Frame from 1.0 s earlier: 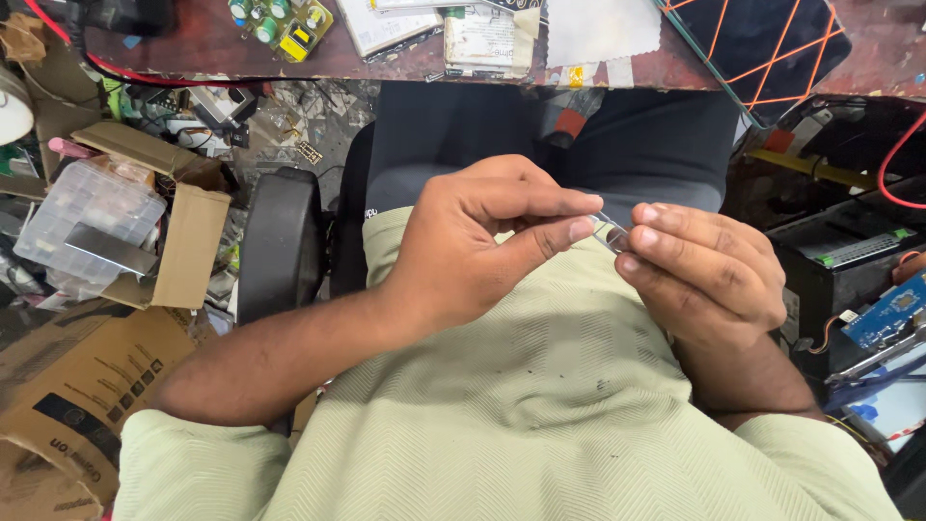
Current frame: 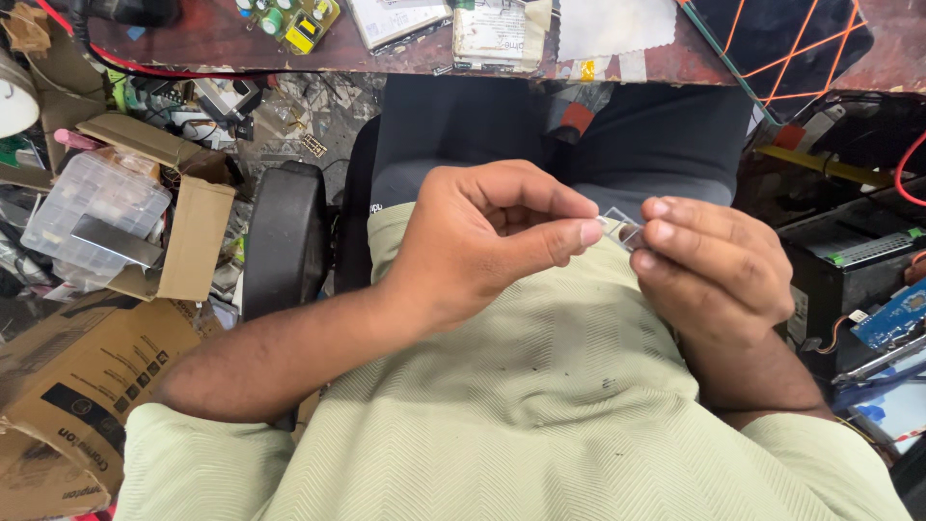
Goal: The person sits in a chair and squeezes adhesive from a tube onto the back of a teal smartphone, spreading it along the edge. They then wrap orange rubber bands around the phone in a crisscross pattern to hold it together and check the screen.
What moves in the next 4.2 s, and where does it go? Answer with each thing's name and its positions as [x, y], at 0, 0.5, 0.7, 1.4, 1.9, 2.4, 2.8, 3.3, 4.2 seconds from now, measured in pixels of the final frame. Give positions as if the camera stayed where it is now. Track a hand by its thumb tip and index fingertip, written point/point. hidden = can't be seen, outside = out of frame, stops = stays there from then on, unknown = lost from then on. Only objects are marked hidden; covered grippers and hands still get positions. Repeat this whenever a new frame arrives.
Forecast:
teal smartphone wrapped in orange rubber bands: [778, 38] [778, 38] [778, 38] [778, 38] [778, 38] [778, 38] outside [677, 101] [576, 257]
small clear plastic piece: [619, 230] [614, 244] [611, 240] [614, 238] [612, 240] [586, 206] [553, 136] [573, 123] hidden
left hand: [587, 235]/[591, 219] [588, 241]/[590, 217] [587, 236]/[585, 204] [585, 240]/[600, 216] [589, 235]/[601, 206] [567, 195]/[581, 183] [545, 149]/[562, 136] [559, 135]/[568, 121] [575, 216]/[581, 204]
right hand: [618, 231]/[636, 246] [609, 254]/[613, 264] [604, 247]/[612, 257] [608, 247]/[610, 259] [600, 255]/[603, 264] [599, 206]/[602, 212] [724, 96]/outside [667, 190]/[746, 36] [611, 251]/[559, 210]

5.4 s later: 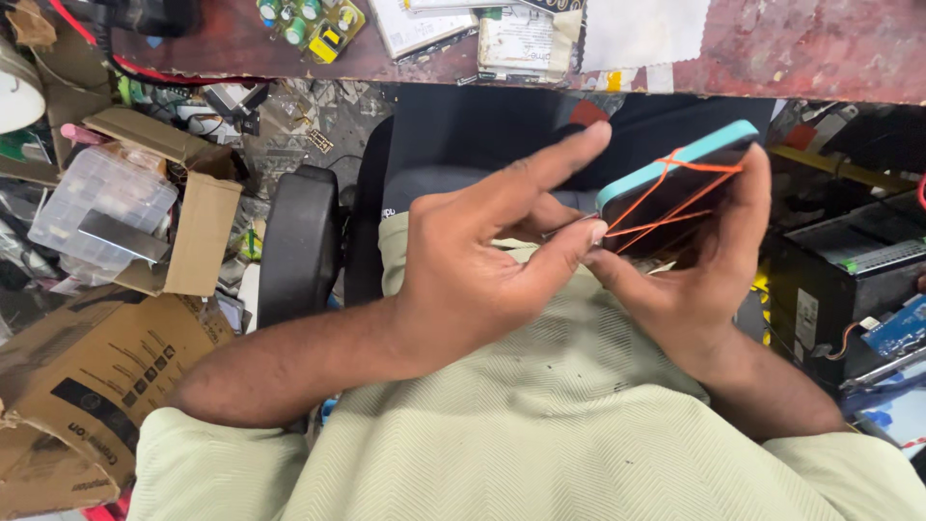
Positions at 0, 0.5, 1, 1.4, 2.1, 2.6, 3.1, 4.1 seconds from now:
teal smartphone wrapped in orange rubber bands: [670, 200] [675, 197] [652, 236] [633, 239] [624, 257] [584, 235] [603, 224] [616, 215]
left hand: [588, 231]/[592, 157] [590, 244]/[629, 148] [626, 260]/[655, 178] [625, 243]/[646, 185] [622, 228]/[630, 166] [530, 130]/[549, 126] [518, 126]/[573, 123] [578, 182]/[582, 108]
right hand: [591, 252]/[740, 154] [600, 250]/[738, 138] [634, 294]/[681, 138] [628, 298]/[659, 144] [659, 285]/[600, 178] [659, 211]/[570, 184] [652, 223]/[551, 201] [655, 201]/[555, 192]

